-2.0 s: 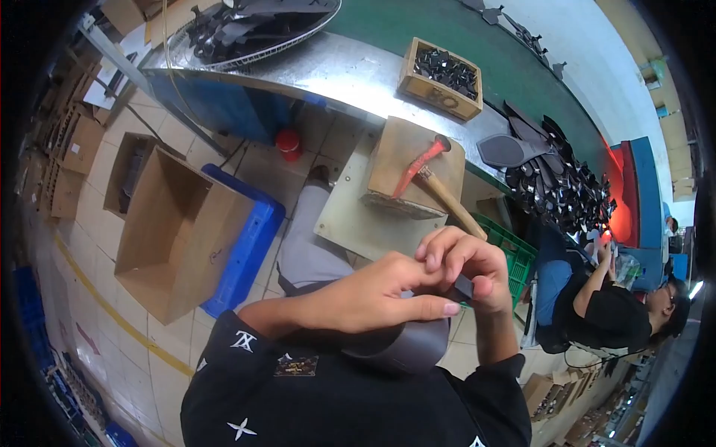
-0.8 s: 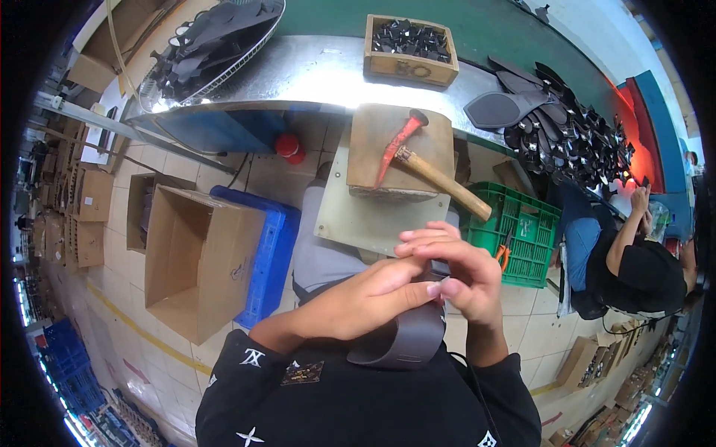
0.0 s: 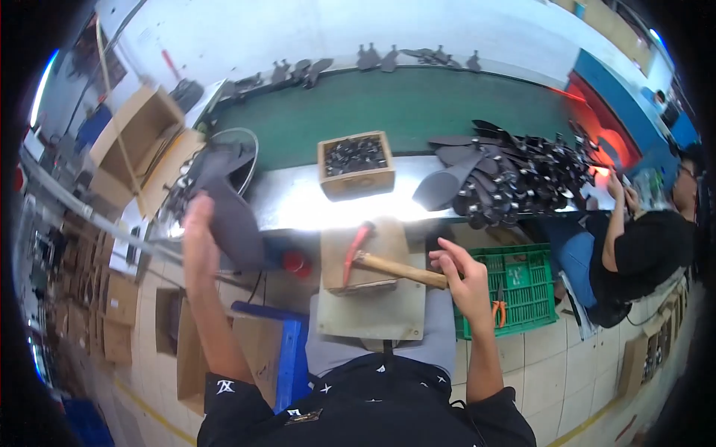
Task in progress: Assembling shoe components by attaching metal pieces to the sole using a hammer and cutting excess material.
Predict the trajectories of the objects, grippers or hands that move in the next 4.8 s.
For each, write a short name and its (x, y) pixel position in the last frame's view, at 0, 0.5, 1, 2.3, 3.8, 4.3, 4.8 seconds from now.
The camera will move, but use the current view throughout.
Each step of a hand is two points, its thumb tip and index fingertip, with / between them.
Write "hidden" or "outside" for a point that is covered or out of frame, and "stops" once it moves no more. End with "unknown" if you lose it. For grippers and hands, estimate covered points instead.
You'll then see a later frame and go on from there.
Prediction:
red-headed hammer with wooden handle: (383, 265) (383, 265) (376, 258) (459, 293) (428, 247) (394, 205) (386, 212)
dark heeled shoe sole: (233, 223) (222, 169) stops
dark heeled shoe sole: (445, 184) (445, 186) (339, 264) (360, 260) (367, 260) (387, 284) (389, 286)
small black heel tip with metal pin: hidden hidden hidden hidden (391, 266) (375, 220) hidden
left hand: (209, 202)/(209, 192) (282, 240)/(282, 227) (325, 236)/(285, 203) (359, 159)/(350, 157) (357, 208)/(350, 196) (377, 235)/(373, 222) (379, 237)/(377, 225)
right hand: (445, 257)/(444, 240) (438, 183)/(441, 188) (386, 273)/(403, 226) (445, 300)/(441, 308) (397, 271)/(393, 266) (381, 223)/(381, 216) (389, 226)/(391, 222)

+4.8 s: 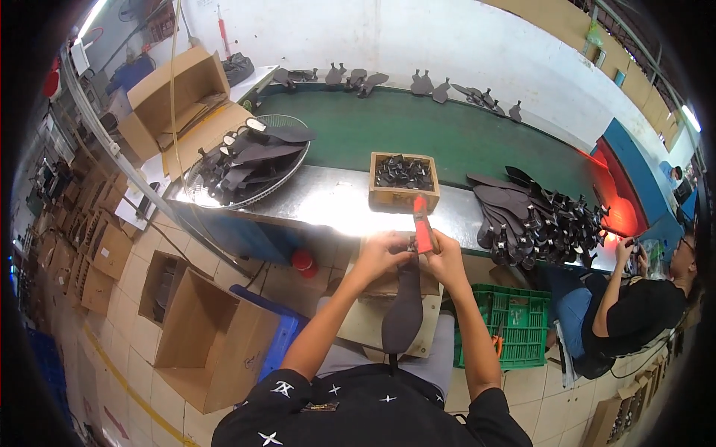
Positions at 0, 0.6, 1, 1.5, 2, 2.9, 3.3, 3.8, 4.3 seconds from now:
red-headed hammer with wooden handle: (423, 231) (411, 247) (438, 256) (433, 253) (474, 251) (400, 269) (410, 275) stops
dark heeled shoe sole: (405, 302) (405, 304) (404, 305) (405, 306) (405, 305) (366, 362) (354, 369) (332, 362) (354, 360)
small black heel tip with metal pin: hidden hidden hidden hidden (403, 252) (404, 301) (404, 337) (407, 341) (413, 344)
left hand: (409, 254)/(410, 242) (410, 258)/(410, 240) (412, 256)/(414, 245) (412, 259)/(411, 246) (410, 268)/(394, 216) (402, 333)/(393, 344) (399, 351)/(410, 355) (399, 358)/(399, 347) (405, 363)/(404, 365)
right hand: (422, 246)/(425, 242) (427, 255)/(422, 240) (438, 275)/(441, 260) (436, 273)/(441, 251) (459, 269)/(460, 252) (410, 306)/(404, 280) (409, 339)/(393, 330) (407, 342)/(388, 322) (414, 349)/(395, 337)

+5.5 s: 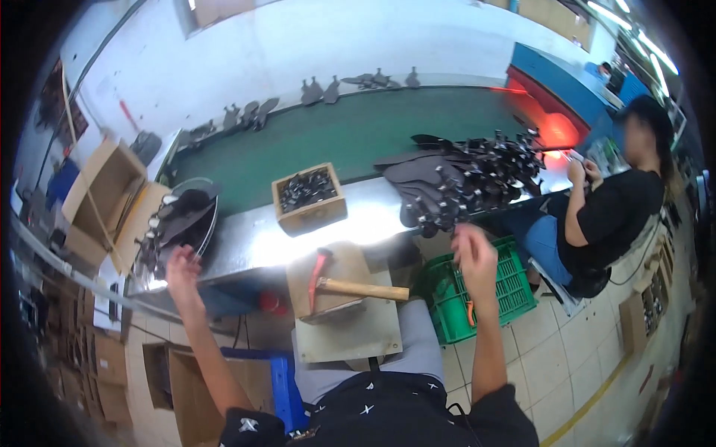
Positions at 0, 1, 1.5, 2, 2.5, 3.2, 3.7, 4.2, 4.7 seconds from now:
red-headed hammer with wooden handle: (347, 287) (371, 292) (456, 337) (437, 308) (433, 268) (402, 249) (344, 223) (330, 250) (347, 255)
dark heeled shoe sole: (414, 199) (294, 332) (333, 296) (333, 296) (333, 296) (339, 299) (355, 309) (358, 314) (355, 316)
small black heel tip with metal pin: hidden hidden hidden hidden (361, 286) (361, 282) (330, 249) hidden hidden
left hand: (180, 257)/(181, 247) (267, 280)/(238, 250) (296, 189)/(293, 182) (299, 191)/(296, 190) (354, 303)/(348, 280) (332, 268)/(324, 252) (333, 263)/(328, 253) (337, 267)/(331, 254) (335, 267)/(332, 258)
right hand: (461, 237)/(458, 233) (403, 309)/(401, 280) (432, 355)/(423, 357) (420, 322)/(414, 316) (378, 301)/(370, 282) (365, 289)/(368, 277) (338, 255)/(339, 248) (343, 264)/(335, 252) (360, 286)/(356, 256)

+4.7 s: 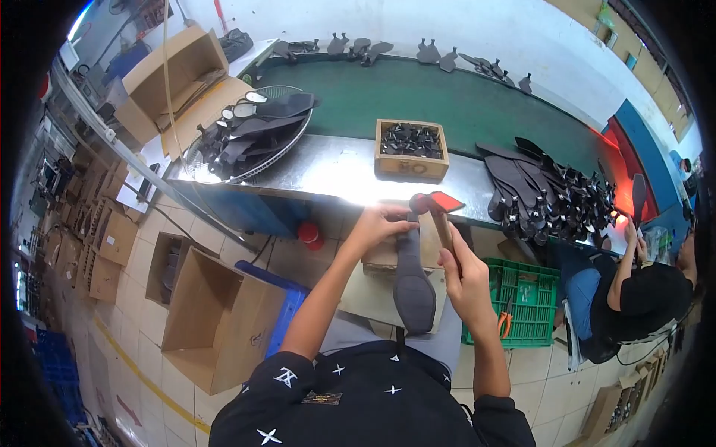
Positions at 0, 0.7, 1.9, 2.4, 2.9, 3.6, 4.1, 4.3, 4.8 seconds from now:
red-headed hammer with wooden handle: (440, 219) (473, 221) (417, 249) (417, 249) (417, 249) (417, 249) (419, 259) (462, 279) (512, 324)
dark heeled shoe sole: (412, 282) (413, 282) (424, 365) (426, 335) (268, 119) stops
dark heeled shoe sole: hidden hidden hidden hidden hidden (522, 151) (394, 298) (408, 264) (409, 273)
small black heel tip with metal pin: hidden (411, 222) (443, 311) (484, 270) hidden hidden hidden hidden hidden
left hand: (413, 226)/(411, 216) (411, 239)/(406, 200) (438, 328)/(428, 340) (418, 336)/(435, 311) (266, 158)/(265, 146) (400, 222)/(383, 179) (390, 226)/(369, 184) (410, 217)/(406, 194) (399, 135)/(397, 131)
right hand: (444, 254)/(451, 223) (464, 257)/(476, 223) (461, 300)/(429, 308) (510, 268)/(490, 259) (521, 268)/(511, 261) (503, 135)/(494, 142) (450, 297)/(452, 267) (462, 323)/(465, 314) (487, 343)/(486, 342)

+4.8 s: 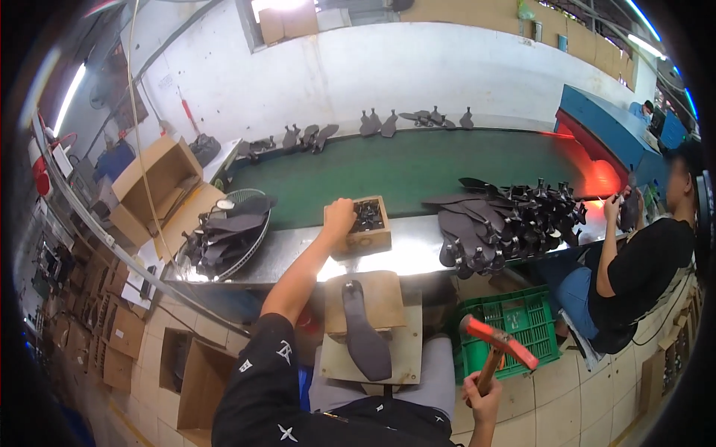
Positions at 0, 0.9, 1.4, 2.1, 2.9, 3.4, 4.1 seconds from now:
red-headed hammer with wooden handle: (493, 355) (447, 291) (420, 271) (378, 273) (374, 275) (379, 287) (394, 284)
dark heeled shoe sole: (364, 333) (364, 333) (366, 333) (381, 338) stops
small black heel tip with metal pin: hidden (374, 305) (383, 292) (369, 282) (364, 288) stops
left hand: (350, 213)/(347, 210) (360, 308)/(367, 300) (355, 290)/(341, 277) (370, 296)/(366, 284) (371, 295)/(367, 282) (367, 294)/(369, 285) (371, 305)/(349, 268)
right hand: (467, 380)/(467, 379) (391, 312)/(389, 299) (389, 293)/(392, 292) (374, 288)/(373, 279) (374, 291)/(372, 278) (382, 306)/(382, 281) (392, 311)/(390, 285)

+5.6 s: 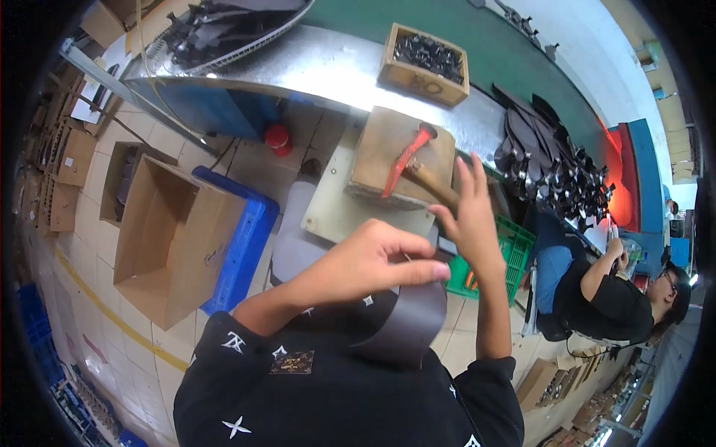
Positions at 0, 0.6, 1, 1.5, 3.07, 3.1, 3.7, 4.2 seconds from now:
red-headed hammer with wooden handle: (425, 179) (497, 193) (547, 208) (518, 167) (422, 186) stops
dark heeled shoe sole: (408, 322) (423, 205) (424, 210) (416, 209) (419, 336) (416, 337) (404, 363) (397, 379)
small black heel tip with metal pin: hidden (417, 142) (417, 145) (406, 150) (442, 282) (441, 283) (450, 319) (444, 331)
left hand: (437, 276)/(438, 276) (410, 155)/(412, 139) (410, 178)/(407, 137) (403, 176)/(403, 142) (429, 304)/(426, 296) (427, 304)/(422, 297) (436, 335)/(425, 334) (424, 359)/(419, 354)
right hand: (433, 204)/(465, 158) (474, 238)/(472, 224) (498, 254)/(497, 226) (496, 209)/(484, 206) (438, 284)/(427, 270) (437, 285)/(425, 270) (451, 324)/(438, 300) (462, 351)/(433, 316)

